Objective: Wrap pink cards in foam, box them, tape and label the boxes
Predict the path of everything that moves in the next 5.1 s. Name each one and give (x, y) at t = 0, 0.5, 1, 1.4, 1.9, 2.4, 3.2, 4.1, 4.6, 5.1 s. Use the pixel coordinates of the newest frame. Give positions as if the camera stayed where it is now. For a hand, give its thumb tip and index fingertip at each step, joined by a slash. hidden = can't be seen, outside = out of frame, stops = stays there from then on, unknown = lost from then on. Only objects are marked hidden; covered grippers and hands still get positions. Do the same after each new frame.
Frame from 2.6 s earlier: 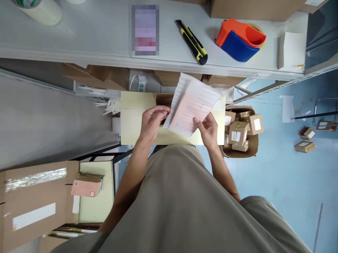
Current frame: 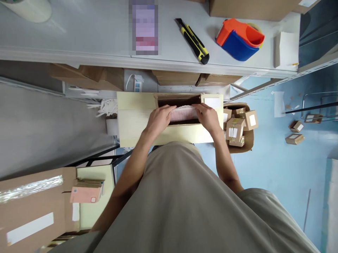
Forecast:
small brown cardboard box: (180, 108) (180, 110) (178, 111) stops
orange and blue tape dispenser: (240, 39) (240, 39) (240, 39) (240, 39) (240, 39) (240, 39) (240, 39) (203, 100) (171, 119) (161, 134)
left hand: (178, 113)/(178, 111) (156, 113)/(154, 114) (156, 114)/(158, 115) (157, 113)/(160, 115) (163, 119)/(153, 100) (161, 117)/(160, 110) (170, 115)/(162, 104) (191, 113)/(188, 116) (157, 124)/(162, 121) (139, 123)/(147, 124)
right hand: (196, 109)/(190, 105) (203, 113)/(200, 110) (198, 116)/(195, 112) (193, 124)/(194, 116) (195, 116)/(199, 102) (195, 116)/(195, 113) (206, 109)/(200, 109) (200, 108)/(199, 97) (166, 126)/(172, 120) (153, 142)/(165, 133)

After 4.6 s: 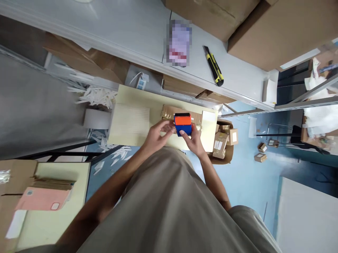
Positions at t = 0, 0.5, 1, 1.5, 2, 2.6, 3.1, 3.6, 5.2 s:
small brown cardboard box: (181, 115) (181, 115) (181, 115) (181, 115) (181, 115) (181, 115) (181, 115) (181, 115) (183, 123)
orange and blue tape dispenser: (183, 124) (170, 136) (189, 138) (191, 119) (193, 122) (199, 124) (221, 131) (209, 130) (244, 76)
left hand: (175, 126)/(175, 125) (161, 123)/(161, 125) (152, 118)/(152, 121) (160, 115)/(159, 118) (161, 117)/(159, 117) (168, 115)/(165, 117) (166, 115)/(163, 117) (165, 118)/(162, 118) (170, 118)/(167, 125)
right hand: (181, 130)/(183, 125) (166, 143)/(173, 136) (178, 139)/(193, 143) (184, 122)/(197, 125) (185, 124)/(198, 128) (193, 127)/(203, 129) (217, 133)/(222, 134) (206, 132)/(207, 132) (201, 125)/(196, 128)

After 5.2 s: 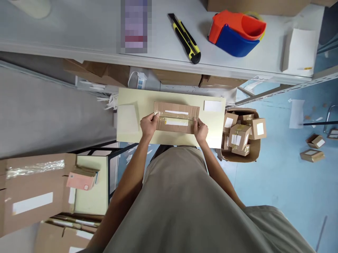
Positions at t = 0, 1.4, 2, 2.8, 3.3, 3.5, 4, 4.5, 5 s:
small brown cardboard box: (176, 118) (165, 109) stops
white adhesive label: (213, 106) (213, 106) (213, 106) (213, 106) (213, 103) (217, 103) (229, 101) (240, 115) (218, 116)
left hand: (158, 114)/(156, 122) (153, 131)/(151, 125) (180, 136)/(178, 135) (204, 112)/(205, 112) (210, 104)/(207, 108) (215, 105)/(214, 107) (215, 112)/(219, 104) (216, 115)/(220, 106) (199, 124)/(199, 125)
right hand: (195, 118)/(193, 123) (192, 129)/(193, 125) (205, 118)/(206, 116) (217, 110)/(218, 108) (216, 109)/(218, 104) (212, 109)/(216, 101) (232, 103)/(230, 105) (245, 116)/(240, 120) unknown

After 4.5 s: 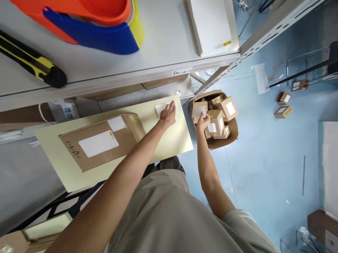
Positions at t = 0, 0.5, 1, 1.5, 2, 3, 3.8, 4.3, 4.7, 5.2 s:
white adhesive label: (199, 111) (165, 129) (67, 183) outside outside outside outside outside (45, 191) (65, 181)
left hand: (176, 118)/(177, 105) (137, 156)/(142, 153) (54, 216)/(63, 212) outside outside outside unknown

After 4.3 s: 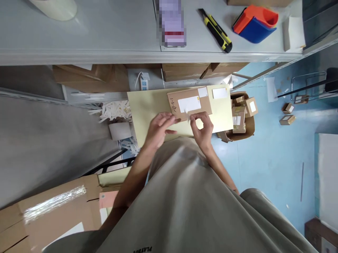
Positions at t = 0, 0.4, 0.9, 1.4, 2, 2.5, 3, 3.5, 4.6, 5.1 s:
white adhesive label: (188, 117) (198, 106) (194, 109) (192, 113) (185, 105) stops
left hand: (172, 115)/(168, 115) (198, 111)/(190, 115) (192, 112)/(185, 118) (188, 115)/(182, 118) (177, 107)/(178, 110) stops
right hand: (192, 117)/(190, 120) (196, 120)/(193, 120) (214, 106)/(210, 109) (208, 109)/(206, 114) (197, 102)/(197, 107) (198, 102)/(198, 106) (196, 106)/(199, 108) (198, 105)/(200, 108) (193, 101)/(195, 103) (189, 106)/(191, 108)

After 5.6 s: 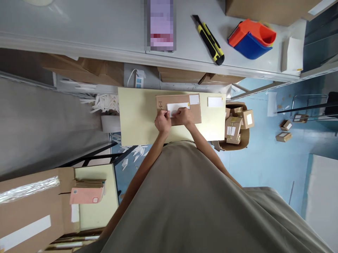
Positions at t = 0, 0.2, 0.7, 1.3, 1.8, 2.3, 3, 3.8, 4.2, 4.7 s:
small brown cardboard box: (178, 110) (178, 110) (178, 110) (178, 110) (178, 110) (178, 110) (187, 133) (213, 134) (242, 131) (248, 138)
left hand: (168, 111)/(169, 113) (168, 112)/(169, 114) (168, 113)/(168, 113) (167, 117)/(166, 112) (168, 118)/(167, 113) (154, 124)/(153, 125) (169, 133)/(169, 130) (227, 139)/(224, 135) (268, 138)/(270, 132) (246, 154)/(244, 152)
right hand: (174, 113)/(175, 115) (170, 105)/(171, 108) (169, 105)/(172, 110) (171, 116)/(173, 113) (169, 106)/(173, 112) (199, 125)/(199, 124) (208, 140)/(209, 135) (257, 144)/(253, 140) (286, 154)/(283, 150) (253, 152)/(246, 151)

